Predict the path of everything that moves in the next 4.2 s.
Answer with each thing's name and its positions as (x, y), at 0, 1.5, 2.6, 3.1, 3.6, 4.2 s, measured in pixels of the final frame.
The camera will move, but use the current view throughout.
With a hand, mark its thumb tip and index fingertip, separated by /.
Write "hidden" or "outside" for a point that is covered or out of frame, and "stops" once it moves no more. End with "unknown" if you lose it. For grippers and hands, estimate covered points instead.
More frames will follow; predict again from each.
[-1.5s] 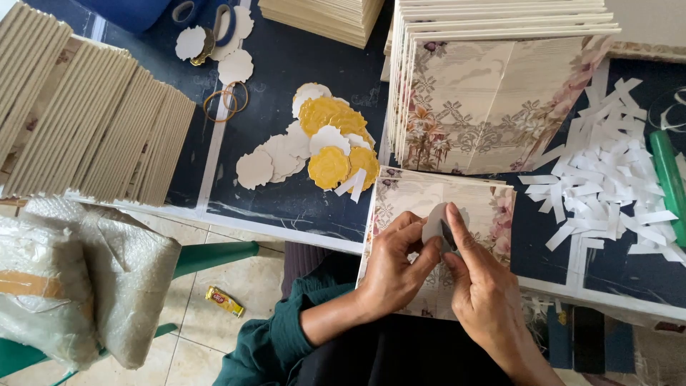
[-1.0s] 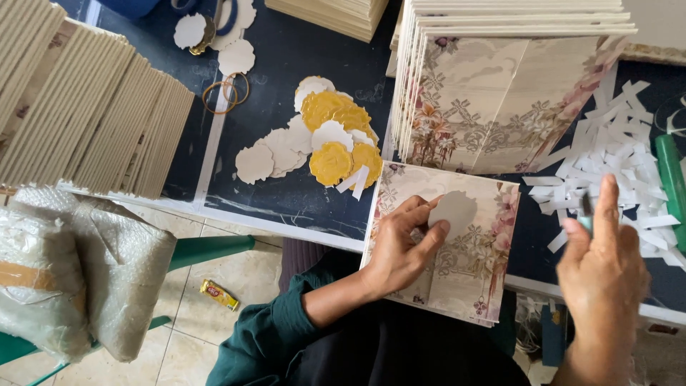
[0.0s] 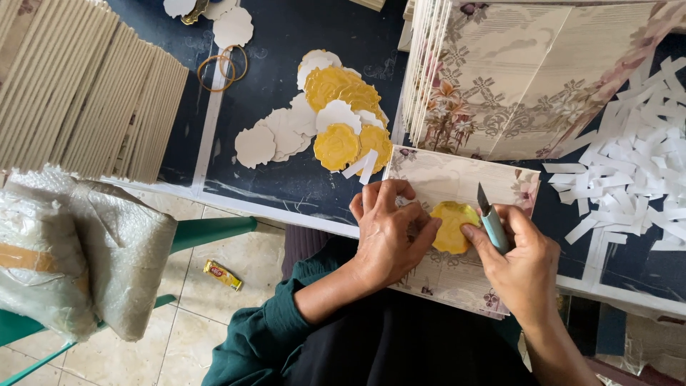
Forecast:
light blue craft knife: (492, 223) (662, 114) (467, 230) (610, 210) (536, 227) (537, 231)
floral invitation card: (531, 80) (539, 75) (453, 242) (453, 242) (451, 233) (456, 234)
gold seal with white back: (337, 147) (336, 150) (464, 218) (473, 203) (479, 215) (482, 217)
left hand: (439, 221)/(418, 231) (315, 159)/(309, 163) (451, 231)/(434, 255) (456, 206)/(435, 233) (452, 216)/(440, 177) (446, 211)/(434, 204)
right hand: (465, 229)/(488, 220) (616, 91)/(638, 90) (470, 250)/(469, 209) (598, 213)/(627, 185) (498, 231)/(513, 225) (497, 225)/(513, 204)

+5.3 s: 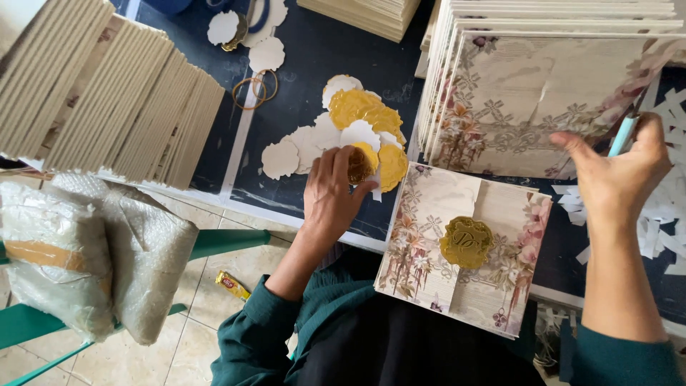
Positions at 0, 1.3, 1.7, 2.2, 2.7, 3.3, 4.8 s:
light blue craft knife: (623, 135) (513, 237) (645, 236) (531, 247) (497, 236) (617, 153) hidden
floral invitation card: (541, 107) (468, 258) (468, 258) (464, 244) (463, 243) (456, 248) hidden
gold seal with white back: (360, 162) (481, 253) (490, 221) (481, 244) (457, 243) (455, 243) hidden
gold seal with white back: (360, 136) (360, 136) (360, 136) (360, 136) (360, 136) (359, 147) (486, 239)
left hand: (376, 181)/(352, 151) (466, 265)/(463, 266) (472, 231)/(498, 190) (458, 241)/(448, 238) (441, 235)/(426, 240) (389, 167)/(370, 151) (472, 252)/(476, 237)
right hand: (552, 128)/(618, 135) (508, 261)/(525, 219) (612, 232)/outside (492, 249)/(507, 234) (471, 244)/(485, 232) (541, 145)/(630, 131) (507, 266)/(513, 226)

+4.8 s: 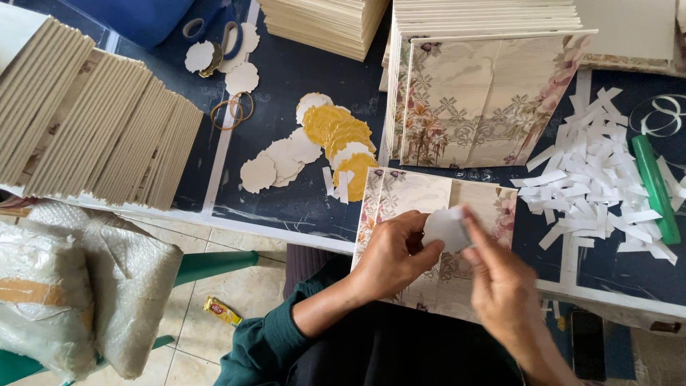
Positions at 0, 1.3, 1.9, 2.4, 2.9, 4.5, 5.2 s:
light blue craft knife: hidden (478, 241) (556, 239) (601, 251) hidden hidden (440, 241)
floral invitation card: (485, 102) (485, 102) (485, 102) (485, 102) (485, 102) (516, 219) (428, 251)
gold seal with white back: (447, 229) (444, 243) (445, 243) (445, 243) (445, 243) hidden hidden
gold seal with white back: (355, 176) (355, 176) (355, 176) (355, 176) (355, 176) (333, 175) (407, 209)
white paper backing strips: (338, 184) (338, 184) (328, 189) (334, 209) hidden hidden hidden
left hand: (439, 244)/(442, 231) (428, 239)/(410, 245) (328, 201)/(317, 188) (343, 262)/(335, 214) (345, 228)/(365, 231) (343, 193)/(329, 153) (401, 220)/(396, 228)
right hand: (472, 256)/(471, 217) (454, 247)/(470, 231) (513, 234)/(546, 216) (560, 240)/(582, 229) unknown

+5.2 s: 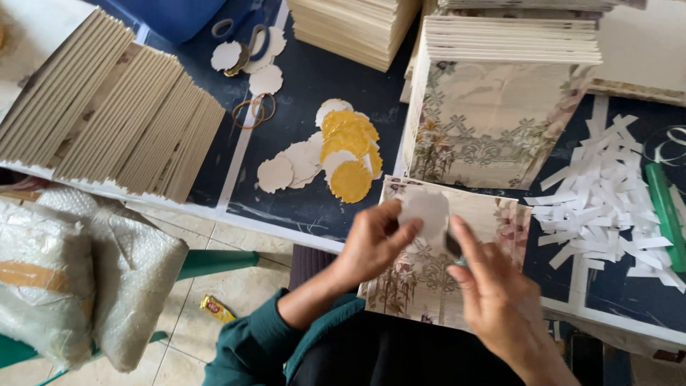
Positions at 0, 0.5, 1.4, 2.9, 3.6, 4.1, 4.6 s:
light blue craft knife: (454, 247) (563, 236) (488, 247) (620, 293) (554, 299) (487, 257) (498, 256)
floral invitation card: (445, 255) (445, 255) (453, 251) (416, 276) hidden hidden hidden
floral invitation card: (493, 124) (493, 124) (493, 124) (522, 223) (435, 261) stops
gold seal with white back: (424, 212) (449, 238) (452, 250) hidden hidden hidden hidden
gold seal with white back: (350, 181) (350, 181) (350, 181) (354, 183) (351, 187) (383, 201) (445, 236)
left hand: (417, 224)/(411, 231) (442, 247)/(421, 260) (436, 246)/(420, 252) (340, 179)/(336, 181) (349, 198)/(349, 210) (378, 214)/(375, 203) (437, 245)/(440, 218)
right hand: (461, 268)/(464, 227) (552, 243)/(563, 227) (466, 250)/(481, 240) (587, 269)/(590, 269) (518, 287)/(527, 294) (477, 275)/(486, 234) (496, 253)/(502, 217)

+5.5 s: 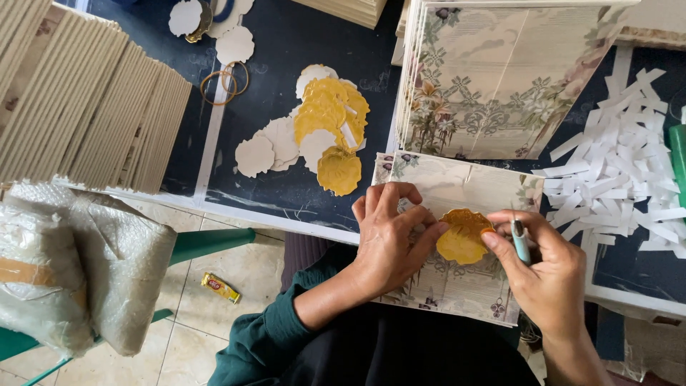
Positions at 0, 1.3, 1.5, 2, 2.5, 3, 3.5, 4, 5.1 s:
light blue craft knife: (520, 241) (637, 115) (632, 178) (572, 281) (486, 232) (528, 248) (514, 238) (490, 234) (572, 273)
floral invitation card: (504, 84) (537, 74) (566, 71) (462, 252) (454, 245) (454, 245) (455, 238) (453, 239) hidden
floral invitation card: hidden hidden hidden (545, 97) (545, 97) (545, 97) (545, 97) (545, 97) (462, 253)
gold seal with white back: (339, 170) (340, 171) (342, 175) (398, 203) (468, 232) (479, 218) (463, 234) (455, 236) hidden
gold seal with white back: hidden hidden hidden (343, 176) (343, 176) (343, 176) (343, 176) (343, 176) (362, 183)
left hand: (445, 225)/(430, 228) (338, 184)/(330, 172) (326, 175)/(324, 162) (393, 221)/(394, 224) (461, 250)/(468, 235) (469, 235)/(469, 197) (444, 229)/(432, 233) (441, 230)/(417, 240) (357, 199)/(338, 184)
right hand: (486, 236)/(493, 220) (579, 92)/(621, 100) (666, 113)/(657, 140) (537, 273)/(561, 246) (488, 248)/(497, 205) (484, 246)/(535, 214) (482, 234)/(493, 225) (463, 236)/(488, 227) (535, 260)/(550, 255)

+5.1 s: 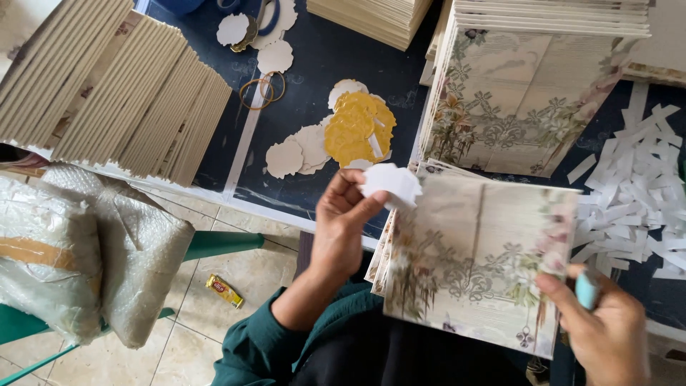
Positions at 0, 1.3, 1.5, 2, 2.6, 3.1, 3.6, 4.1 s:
light blue craft knife: (586, 289) (620, 238) (510, 278) (511, 248) (496, 250) (585, 256) (506, 238) (544, 234)
floral invitation card: (479, 261) (463, 252) (463, 252) (465, 252) (466, 251) (373, 182) (344, 220) (444, 169)
gold seal with white back: (390, 186) (485, 231) (500, 238) (471, 247) (461, 249) (375, 186) (327, 208) (420, 177)
left hand: (384, 199)/(367, 184) (473, 239)/(455, 268) (494, 250)/(492, 261) (455, 240)/(435, 245) (451, 242)/(430, 230) (320, 160)/(316, 150) (333, 177)/(340, 167) (414, 155)/(426, 156)
right hand: (550, 275)/(565, 272) (578, 243)/(626, 222) (490, 262)/(518, 229) (480, 245)/(502, 233) (467, 252)/(489, 236) (540, 246)/(571, 237) (483, 241)/(497, 214) (502, 234)/(516, 228)

